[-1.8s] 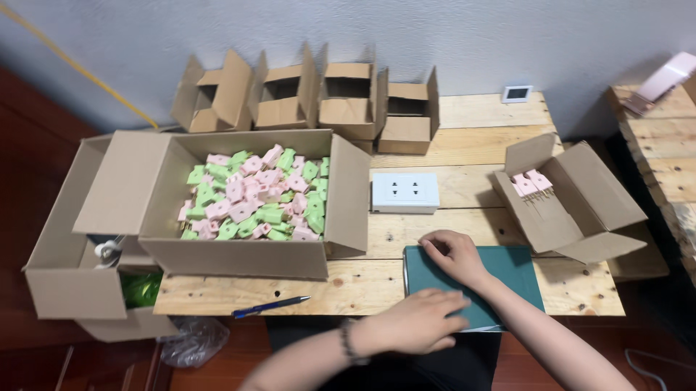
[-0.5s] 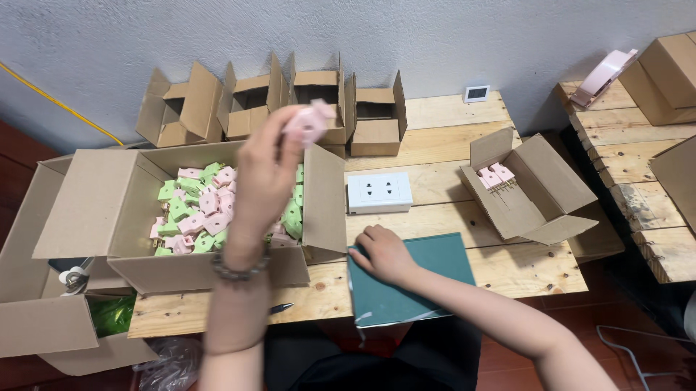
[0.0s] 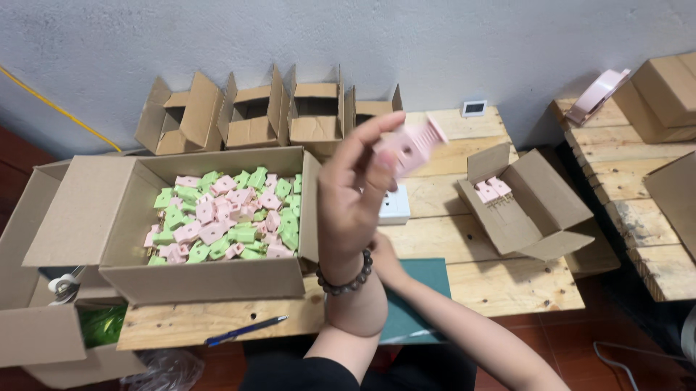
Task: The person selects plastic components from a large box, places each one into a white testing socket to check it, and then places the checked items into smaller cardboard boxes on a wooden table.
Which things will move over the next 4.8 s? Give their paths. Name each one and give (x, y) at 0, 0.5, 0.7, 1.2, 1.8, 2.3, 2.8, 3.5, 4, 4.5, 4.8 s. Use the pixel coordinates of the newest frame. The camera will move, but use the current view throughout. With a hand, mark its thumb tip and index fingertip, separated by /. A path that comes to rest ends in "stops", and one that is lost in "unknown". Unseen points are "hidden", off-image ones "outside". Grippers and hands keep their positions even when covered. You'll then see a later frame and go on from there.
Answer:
left hand: (381, 157)/(394, 121) (384, 142)/(393, 132) (382, 137)/(392, 126) (405, 158)/(405, 127) (410, 162)/(405, 129) (413, 159)/(411, 125) (408, 159)/(404, 120) (410, 162)/(404, 126) (411, 155)/(419, 118) (421, 163)/(414, 128) (416, 154)/(407, 122)
right hand: (347, 245)/(350, 233) (430, 187)/(432, 135) (410, 178)/(421, 146) (428, 173)/(435, 148) (425, 159)/(426, 135) (408, 162)/(412, 141) (421, 161)/(424, 133) (420, 169)/(423, 137) (418, 169)/(428, 139) (434, 167)/(447, 135) (432, 160)/(439, 130)

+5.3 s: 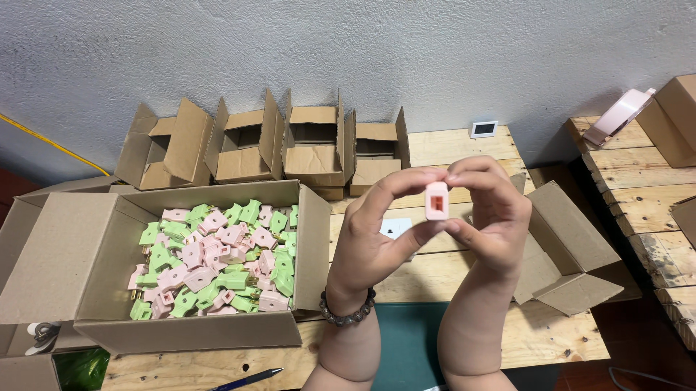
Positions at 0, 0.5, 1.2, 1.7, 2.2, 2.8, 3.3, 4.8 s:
pink plastic plug: (437, 201) (437, 212) (432, 207) (436, 209) (417, 197) (422, 207) (433, 215) (382, 208)
left hand: (445, 226)/(433, 181) (442, 232)/(422, 179) (432, 217)/(425, 186) (437, 229)/(421, 184) (425, 223)/(419, 172) (427, 224)/(412, 186) (441, 245)/(421, 202) (409, 236)/(376, 200)
right hand: (449, 223)/(450, 185) (459, 224)/(456, 194) (446, 233)/(451, 203) (465, 219)/(449, 186) (436, 218)/(430, 185) (442, 228)/(452, 180) (455, 243)/(452, 202) (436, 228)/(416, 181)

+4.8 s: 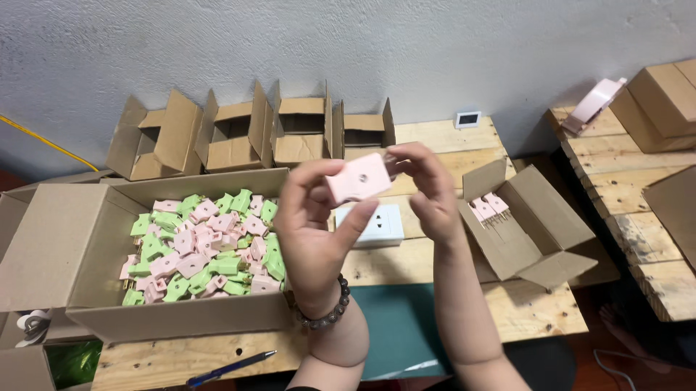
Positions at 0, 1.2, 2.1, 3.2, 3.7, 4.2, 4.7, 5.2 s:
pink plastic plug: (359, 179) hidden (369, 196) (382, 214) (372, 236) (416, 315) (506, 200) (491, 201)
left hand: (382, 200)/(351, 169) (359, 216)/(355, 205) (369, 203)/(371, 192) (380, 224)/(378, 204) (387, 245)/(375, 222) (407, 328)/(397, 281) (401, 342)/(401, 315) (401, 342)/(401, 318)
right hand: (410, 198)/(393, 158) (386, 205)/(377, 198) (390, 210)/(377, 201) (389, 210)/(379, 203) (395, 208)/(386, 199) (432, 322)/(427, 302) (512, 206)/(514, 204) (483, 214)/(483, 211)

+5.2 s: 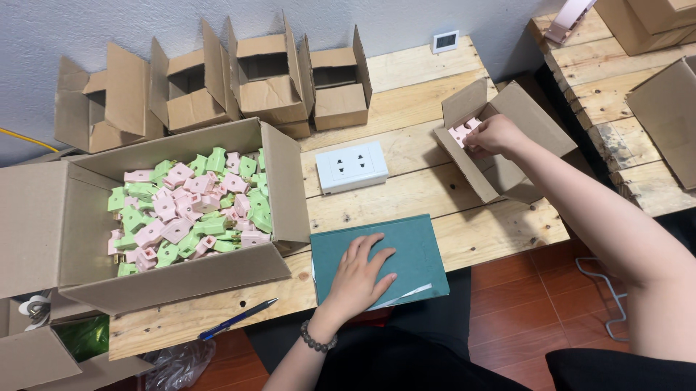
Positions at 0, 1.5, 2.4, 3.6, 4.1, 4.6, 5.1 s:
pink plastic plug: hidden hidden (385, 184) (390, 135) (381, 129) stops
left hand: (393, 274)/(392, 253) (231, 185)/(239, 182) (368, 199)/(366, 185) (372, 141)/(377, 106) (363, 132)/(364, 97) (365, 140)/(358, 104) (367, 144)/(359, 101)
right hand: (465, 143)/(465, 141) (349, 275)/(335, 244) (427, 198)/(432, 104) (409, 157)/(407, 118) (400, 147)/(403, 109) (390, 146)/(394, 102) (389, 154)/(399, 105)

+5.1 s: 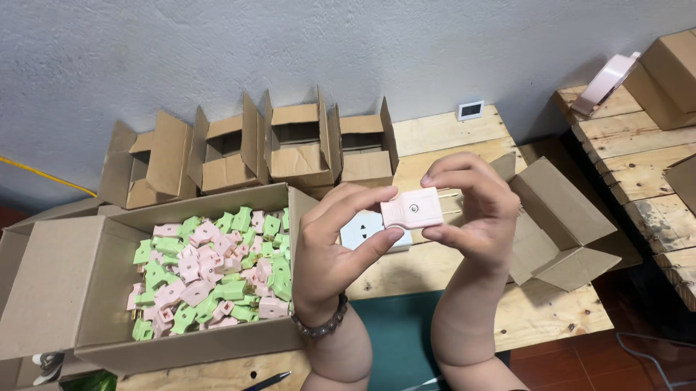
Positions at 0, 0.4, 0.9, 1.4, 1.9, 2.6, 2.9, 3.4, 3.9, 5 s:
pink plastic plug: (412, 209) (410, 212) (420, 214) (404, 214) (406, 214) (409, 218) (408, 209) (414, 211) (398, 205) (395, 203)
left hand: (399, 228)/(393, 189) (414, 230)/(405, 186) (411, 230)/(402, 186) (402, 233)/(384, 189) (399, 223)/(397, 190) (397, 238)/(394, 215) (400, 230)/(390, 191) (399, 225)/(397, 189) (402, 222)/(396, 190) (378, 218)/(376, 180)
right hand: (418, 234)/(429, 187) (417, 230)/(422, 181) (407, 226)/(405, 181) (430, 226)/(425, 193) (423, 237)/(421, 206) (432, 226)/(433, 212) (433, 219)/(430, 189) (424, 235)/(437, 199) (406, 206)/(404, 178) (413, 225)/(422, 187)

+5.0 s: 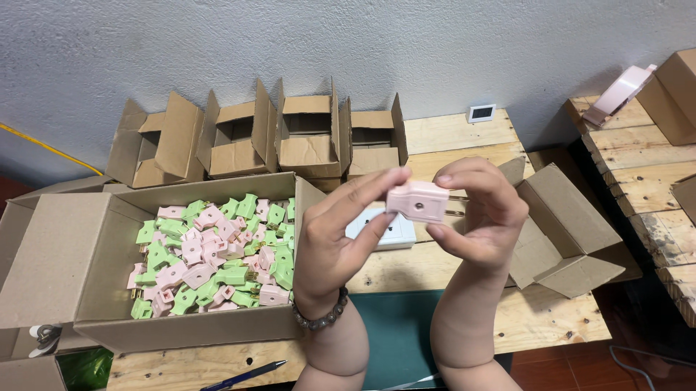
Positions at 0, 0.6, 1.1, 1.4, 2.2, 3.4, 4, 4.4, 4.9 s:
pink plastic plug: (418, 202) (415, 193) (432, 202) (427, 202) (429, 221) (418, 216) (419, 207) (421, 227) (419, 231)
left hand: (400, 216)/(402, 176) (395, 208)/(392, 173) (423, 221)/(415, 186) (425, 217)/(416, 171) (429, 246)/(412, 202) (422, 234)/(408, 192) (419, 217)/(424, 179) (440, 262)/(422, 206) (439, 253)/(420, 200)
right hand: (433, 226)/(445, 188) (432, 211)/(439, 168) (435, 218)/(418, 171) (438, 220)/(420, 174) (451, 244)/(447, 211) (438, 219)/(440, 185) (456, 239)/(449, 188) (449, 252)/(446, 200) (437, 240)/(428, 193)

